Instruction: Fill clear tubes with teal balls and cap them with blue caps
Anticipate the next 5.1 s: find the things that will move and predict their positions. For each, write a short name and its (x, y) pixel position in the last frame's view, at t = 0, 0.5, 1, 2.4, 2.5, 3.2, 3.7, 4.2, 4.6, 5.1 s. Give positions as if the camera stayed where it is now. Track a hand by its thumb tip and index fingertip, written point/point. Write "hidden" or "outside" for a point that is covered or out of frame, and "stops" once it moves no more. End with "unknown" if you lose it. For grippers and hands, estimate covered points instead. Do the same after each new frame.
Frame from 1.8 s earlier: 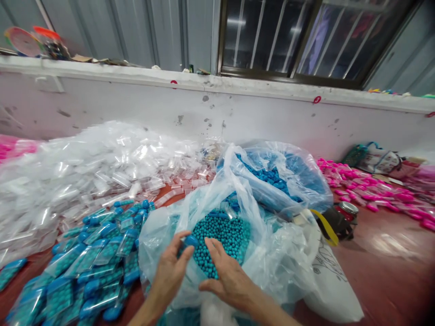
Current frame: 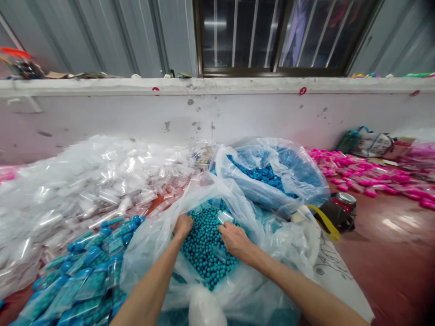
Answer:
clear plastic tube: hidden hidden hidden (193, 274) (193, 274) (202, 274) (208, 278) (207, 281) stops
blue cap: hidden hidden hidden hidden (203, 252) (205, 258) (217, 262) (209, 266) (210, 264) (209, 269)
left hand: (191, 216)/(189, 215) (199, 236)/(199, 225) (196, 258)/(200, 248) (201, 269)/(199, 267) (200, 268)/(199, 265) (205, 269)/(206, 255) (211, 275)/(214, 266) (213, 276)/(212, 274) (213, 274)/(215, 261) (212, 274)/(214, 259)
right hand: (223, 236)/(220, 236) (230, 254)/(223, 252) (226, 237)/(221, 231) (206, 249)/(204, 243) (208, 253)/(205, 251) (215, 261)/(211, 256) (219, 272)/(213, 265) (212, 267)/(214, 266) (219, 267)/(210, 264) (218, 271)/(213, 277)

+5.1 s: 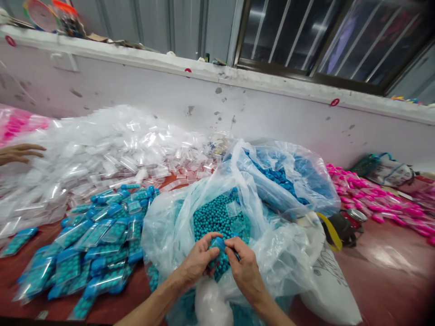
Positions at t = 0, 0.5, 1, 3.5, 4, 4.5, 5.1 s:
clear plastic tube: hidden hidden hidden hidden (196, 207) (211, 208) (221, 215)
large plastic bag of teal balls: (221, 238) (221, 238) (221, 238) (217, 221) (215, 224) (219, 236) (219, 236)
left hand: (223, 248)/(222, 237) (220, 246)/(222, 238) (223, 244)/(220, 237) (164, 203)/(166, 197) (158, 203)/(160, 197) (199, 212)/(207, 200) (213, 221)/(219, 201)

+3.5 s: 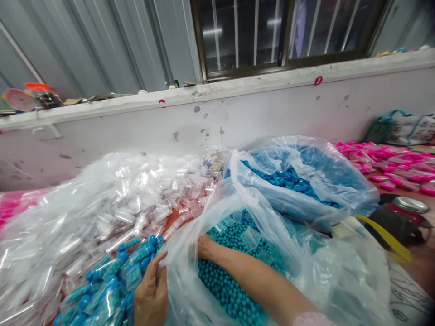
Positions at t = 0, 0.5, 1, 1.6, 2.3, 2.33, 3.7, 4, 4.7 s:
clear plastic tube: hidden (207, 249) (222, 254) (238, 258) (247, 266) (247, 270) (237, 280) (237, 284) (231, 299)
large plastic bag of teal balls: (235, 270) (233, 274) (245, 308) stops
left hand: (163, 267)/(165, 254) (157, 270)/(159, 257) (208, 268)/(214, 246) (230, 268)/(230, 238) (252, 278)/(253, 266) (251, 283)/(251, 275) (242, 277)/(238, 270) (241, 282)/(238, 276) (233, 293)/(234, 291)

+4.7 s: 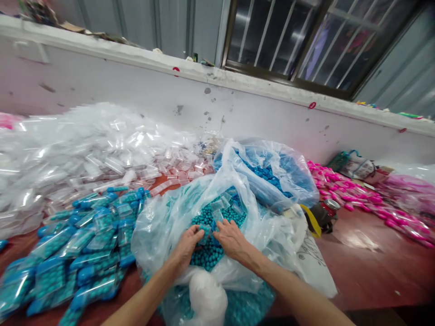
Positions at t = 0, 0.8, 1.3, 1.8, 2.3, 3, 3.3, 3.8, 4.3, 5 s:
clear plastic tube: (203, 235) (203, 237) (208, 237) (208, 240) (209, 240) (211, 243) (210, 240) (210, 243) (209, 246) (210, 238)
blue cap: (214, 227) (208, 225) (212, 226) (211, 229) (212, 229) (214, 231) (213, 230) (213, 233) (210, 235) (212, 228)
left hand: (207, 230)/(206, 231) (208, 233)/(208, 231) (212, 233)/(211, 229) (215, 237)/(212, 225) (213, 235)/(208, 223) (213, 236)/(211, 225) (213, 235)/(209, 224) (214, 237)/(211, 226) (212, 236)/(210, 230) (217, 232)/(213, 219)
right hand: (218, 237)/(216, 240) (212, 230)/(204, 224) (215, 227)/(208, 222) (216, 228)/(209, 225) (217, 232)/(209, 226) (218, 232)/(215, 232) (218, 230)/(212, 231) (217, 231)/(213, 233) (218, 241)/(211, 238) (201, 262)/(210, 220)

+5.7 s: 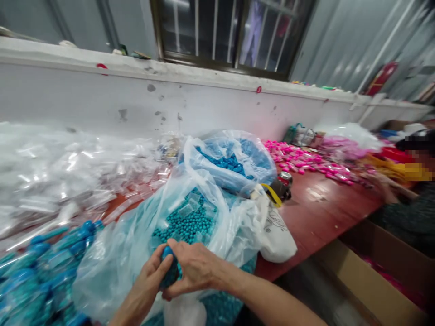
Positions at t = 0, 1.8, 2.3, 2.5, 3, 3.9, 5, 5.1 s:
left hand: (178, 252)/(176, 241) (164, 274)/(159, 247) (198, 268)/(196, 247) (204, 269)/(209, 248) (191, 265)/(195, 251) (166, 239)/(167, 234) (174, 256)/(182, 241) (179, 252)/(184, 237)
right hand: (167, 300)/(167, 245) (227, 215)/(230, 205) (202, 196)/(202, 198) (227, 200)/(226, 204) (211, 231)/(209, 224) (194, 237)/(194, 237) (183, 243)/(179, 241) (183, 237)/(182, 235)

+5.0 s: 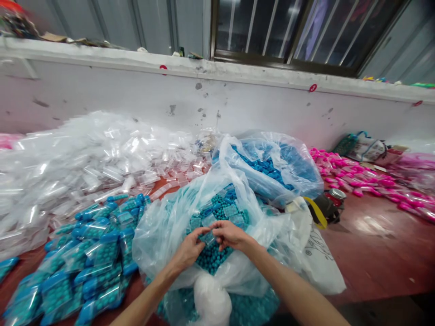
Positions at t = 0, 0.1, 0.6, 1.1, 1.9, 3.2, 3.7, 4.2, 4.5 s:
clear plastic tube: (208, 237) (209, 235) (208, 257) (217, 237) (211, 235) (211, 238) (209, 240) (210, 244) (210, 244)
blue cap: hidden hidden (230, 232) (233, 222) (219, 224) (213, 228) (212, 230) (213, 234) (213, 234)
left hand: (203, 243)/(210, 232) (209, 241)/(213, 229) (211, 261)/(210, 262) (225, 228)/(220, 232) (215, 230)/(213, 234) (215, 231)/(214, 225) stops
right hand: (211, 234)/(208, 231) (213, 228)/(211, 226) (231, 215)/(229, 212) (236, 223)/(230, 222) (222, 228)/(220, 224) (221, 231)/(215, 231) (220, 234)/(214, 236) (221, 238)/(217, 238) (221, 239)/(217, 237)

